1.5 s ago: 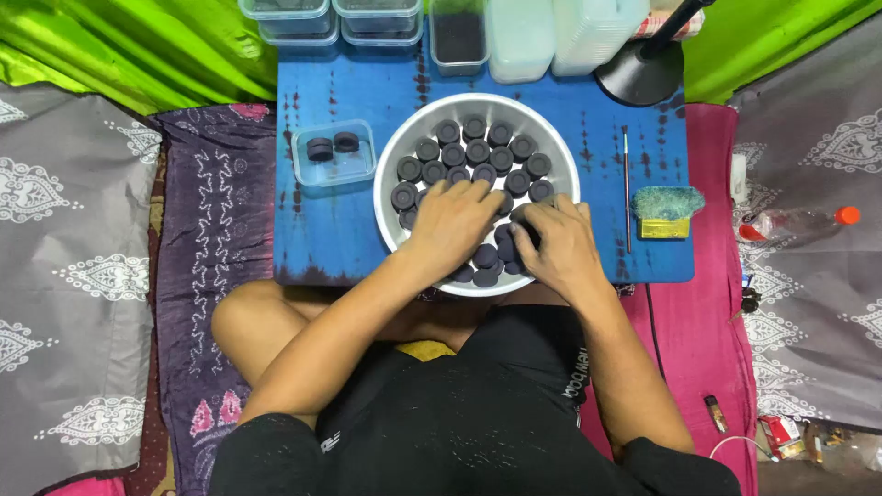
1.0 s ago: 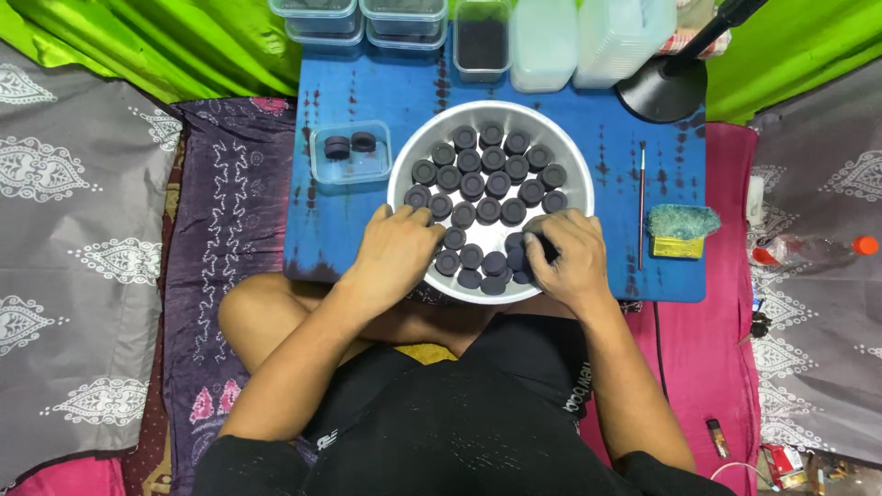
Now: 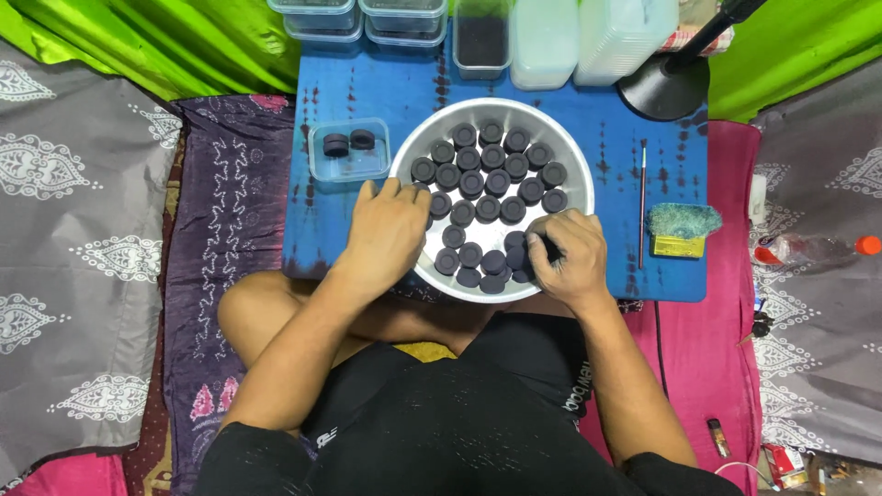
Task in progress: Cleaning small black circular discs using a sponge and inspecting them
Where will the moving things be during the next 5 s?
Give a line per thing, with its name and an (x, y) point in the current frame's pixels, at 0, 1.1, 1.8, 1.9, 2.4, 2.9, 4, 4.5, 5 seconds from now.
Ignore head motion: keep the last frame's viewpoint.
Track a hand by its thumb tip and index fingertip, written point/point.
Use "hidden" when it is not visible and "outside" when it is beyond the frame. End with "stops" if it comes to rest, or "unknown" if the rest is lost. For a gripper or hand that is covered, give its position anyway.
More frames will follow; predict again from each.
left hand: (418, 225)/(421, 205) (450, 271)/(453, 244) (442, 263)/(448, 242) (438, 257)/(442, 238) (448, 255)/(459, 244) (450, 259)/(453, 242) (429, 250)/(426, 235) (442, 250)/(435, 223) (456, 242)/(443, 224)
right hand: (529, 233)/(532, 241) (529, 233)/(532, 242) (478, 259)/(479, 249) (477, 255)/(476, 244) (512, 246)/(507, 235) (504, 279)/(492, 257) (453, 242)/(454, 233) (527, 231)/(524, 224) (533, 239)/(529, 234)

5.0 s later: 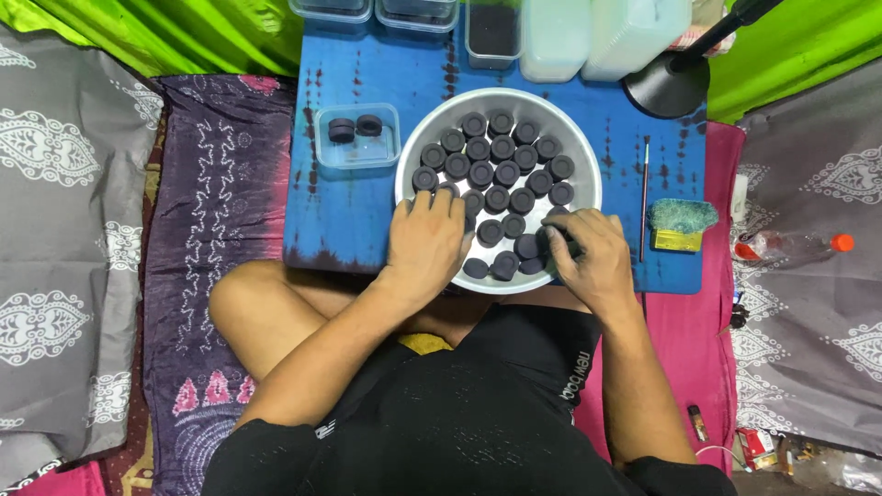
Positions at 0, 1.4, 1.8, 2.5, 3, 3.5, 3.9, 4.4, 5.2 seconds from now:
left hand: (468, 231)/(457, 212) (488, 262)/(489, 244) (496, 248)/(503, 234) (516, 234)/(523, 235) (518, 233)/(525, 232) (515, 243)/(521, 234) (509, 252)/(518, 234) (513, 253)/(527, 230) (477, 244)/(479, 222)
right hand: (548, 229)/(543, 225) (579, 220)/(573, 214) (584, 216)/(582, 204) (553, 222)/(561, 211) (552, 219)/(568, 207) (553, 217)/(569, 206) (556, 198)/(570, 195) (558, 246)/(561, 222) (541, 248)/(547, 229)

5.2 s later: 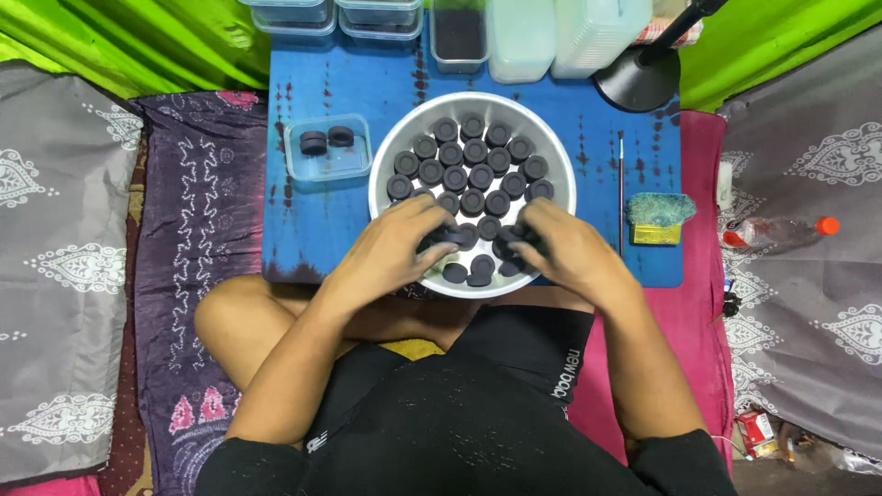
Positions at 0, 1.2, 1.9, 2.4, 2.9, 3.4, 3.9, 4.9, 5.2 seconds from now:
stack of black discs: (451, 236) (447, 240) (467, 259) (465, 268) (464, 274) (465, 280) (440, 277) (387, 269) (386, 281)
stack of black discs: hidden hidden hidden hidden hidden (517, 248) (542, 244) (440, 264) (476, 251)
left hand: (451, 250)/(451, 229) (452, 249)/(451, 231) (481, 270)/(479, 250) (463, 282)/(466, 272) (462, 282)/(466, 277) (466, 297)/(467, 274) (480, 271)/(486, 259) (406, 262)/(406, 259) (405, 280)/(403, 270)
right hand: (517, 251)/(521, 231) (530, 231)/(520, 212) (534, 241)/(543, 226) (517, 259)/(521, 247) (507, 290)/(515, 270) (516, 253)/(519, 239) (526, 236)/(525, 228) (438, 263)/(438, 263) (474, 255)/(474, 243)

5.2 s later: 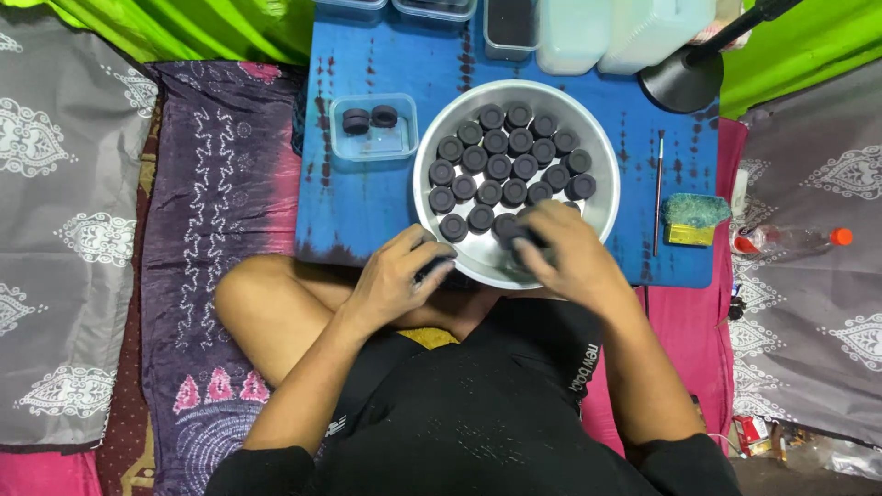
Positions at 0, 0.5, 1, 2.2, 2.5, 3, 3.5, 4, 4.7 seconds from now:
thin red-handled paintbrush: (659, 194) (659, 194) (659, 194) (659, 194) (634, 144) (676, 129) (750, 41) (659, 108) (652, 121)
stack of black discs: (433, 266) (441, 247) (462, 241) outside (507, 73) (510, 68) (549, 40) (561, 72) (560, 74)
stack of black discs: (521, 241) (599, 250) (582, 254) hidden hidden (722, 80) (664, 72) (630, 98) (623, 115)
round metal bowl: (517, 185) (526, 174) (543, 163) stops
left hand: (451, 266)/(451, 255) (461, 250)/(461, 239) (486, 242)/(485, 229) outside (529, 77)/(531, 52) (534, 67)/(543, 40) (541, 26)/(563, 4) (558, 53)/(580, 41) (553, 52)/(579, 41)
right hand: (519, 245)/(519, 232) (595, 247)/(596, 232) (573, 249)/(573, 237) (651, 143)/(684, 143) (653, 168)/(660, 148) (703, 105)/(701, 85) (688, 39)/(661, 33) (616, 72)/(612, 67) (602, 86)/(593, 86)

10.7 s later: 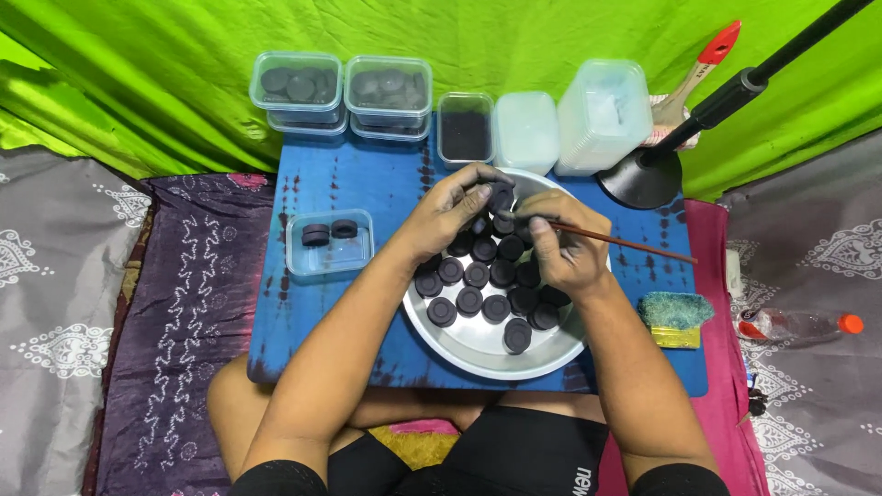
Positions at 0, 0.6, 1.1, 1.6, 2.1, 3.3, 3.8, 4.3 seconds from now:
thin red-handled paintbrush: (598, 237) (607, 230) (612, 233) (617, 235) (611, 232) (609, 233) (601, 232) (611, 236)
right hand: (532, 217)/(518, 216) (539, 212)/(525, 215) (547, 204)/(531, 202) (553, 201)/(537, 199) (543, 210)/(527, 214) (538, 212)/(524, 215) (535, 212)/(521, 215) (545, 206)/(526, 204)

